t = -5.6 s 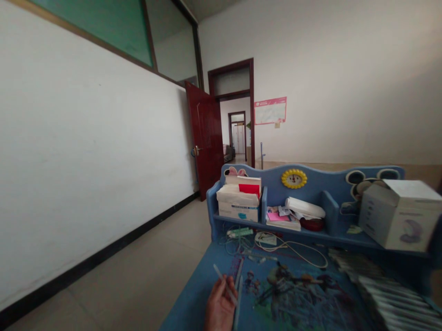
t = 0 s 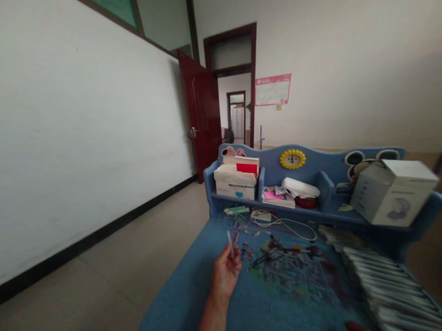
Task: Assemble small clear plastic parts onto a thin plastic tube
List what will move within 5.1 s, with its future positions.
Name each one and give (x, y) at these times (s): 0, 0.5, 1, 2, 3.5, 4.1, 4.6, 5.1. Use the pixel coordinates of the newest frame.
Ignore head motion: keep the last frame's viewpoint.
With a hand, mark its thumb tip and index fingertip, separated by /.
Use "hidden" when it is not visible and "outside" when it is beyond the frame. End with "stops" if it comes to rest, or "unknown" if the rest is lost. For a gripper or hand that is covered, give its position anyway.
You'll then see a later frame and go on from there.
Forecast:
translucent plastic pen barrel: (231, 246) (230, 247) (228, 254) (242, 254) (240, 253) (240, 250) (249, 233) (240, 235)
left hand: (231, 247)/(235, 245) (231, 247)/(232, 245) (230, 251)/(232, 251) (244, 252)/(247, 251) (241, 250)/(244, 249) (243, 247)/(245, 246) (250, 235)/(250, 231) (243, 234)/(242, 231)

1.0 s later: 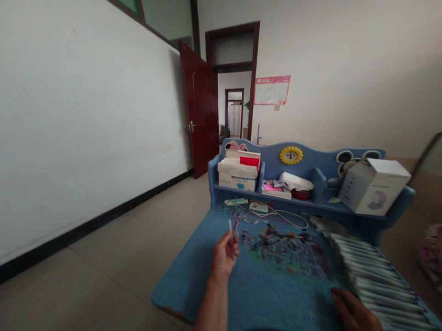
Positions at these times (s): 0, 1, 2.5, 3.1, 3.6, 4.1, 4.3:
translucent plastic pen barrel: (231, 235) (244, 235) (242, 233) (243, 231) (251, 217) (242, 220) (243, 221)
left hand: (233, 232)/(235, 233) (246, 233)/(248, 233) (244, 231)/(246, 230) (246, 229)/(247, 228) (252, 219)/(251, 216) (245, 218)/(244, 217) (246, 219)/(245, 218)

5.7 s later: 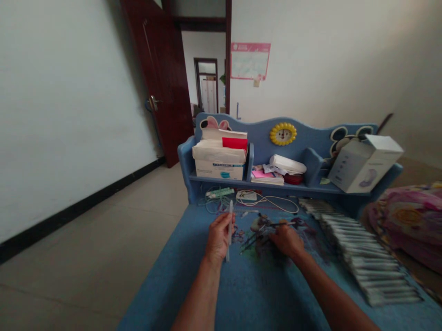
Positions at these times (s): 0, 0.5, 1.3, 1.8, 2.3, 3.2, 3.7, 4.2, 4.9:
translucent plastic pen barrel: (230, 222) (234, 224) (243, 225) (244, 225) (246, 223) (262, 229) (259, 229) (252, 228) (240, 224)
thin dark pen refill: hidden hidden (277, 236) (277, 221) (276, 219) (274, 216) (264, 222) hidden hidden
left hand: (233, 216)/(233, 216) (236, 218)/(235, 217) (239, 223)/(236, 221) (240, 225)/(237, 222) (240, 224)/(236, 222) (258, 238)/(261, 237) (258, 238)/(261, 235) (255, 233)/(258, 229) (245, 221)/(250, 224)
right hand: (272, 235)/(275, 239) (272, 232)/(276, 232) (280, 230)/(283, 237) (287, 219)/(290, 224) (287, 218)/(289, 219) (271, 218)/(272, 222) (268, 220)/(265, 213) (259, 220)/(254, 214) (266, 240)/(260, 238)

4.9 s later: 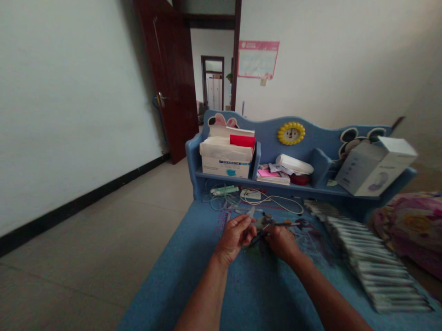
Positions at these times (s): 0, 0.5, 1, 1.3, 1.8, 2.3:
translucent plastic pen barrel: (246, 221) (253, 224) (257, 232) (256, 234) (256, 233) (258, 239)
left hand: (251, 218)/(255, 221) (256, 223)/(258, 228) (261, 230)/(263, 239) (262, 232)/(264, 241) (264, 234)/(263, 244) (267, 240)/(266, 248)
right hand: (270, 238)/(264, 236) (270, 223)/(272, 225) (271, 220)/(268, 218) (270, 224)/(266, 224) (270, 227)/(268, 232) (272, 227)/(281, 242)

